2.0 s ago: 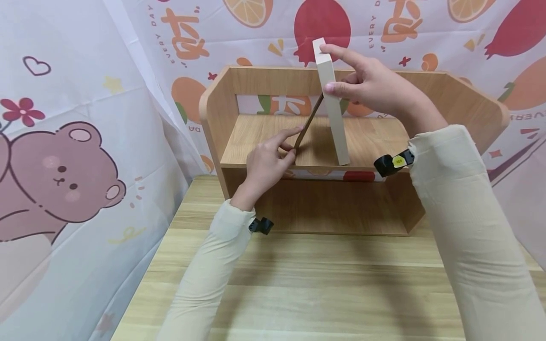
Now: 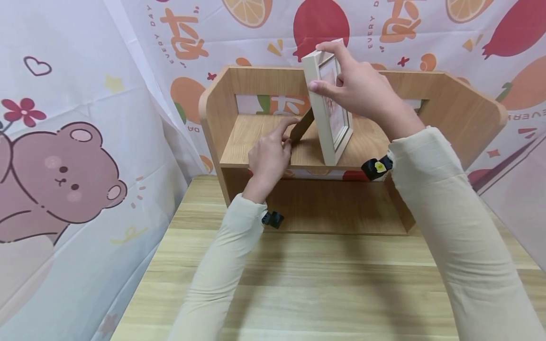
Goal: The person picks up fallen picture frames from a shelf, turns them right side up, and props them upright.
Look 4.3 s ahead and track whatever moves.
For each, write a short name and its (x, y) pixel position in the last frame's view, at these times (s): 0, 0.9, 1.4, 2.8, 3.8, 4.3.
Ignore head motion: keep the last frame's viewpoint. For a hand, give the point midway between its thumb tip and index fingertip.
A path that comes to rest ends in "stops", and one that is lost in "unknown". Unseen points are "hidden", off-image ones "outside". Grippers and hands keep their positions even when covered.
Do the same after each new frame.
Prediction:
left hand: (278, 129) (277, 127) (277, 126) (311, 144) (309, 142) (306, 144)
right hand: (299, 66) (297, 65) (296, 65) (297, 65) (304, 57) (302, 52)

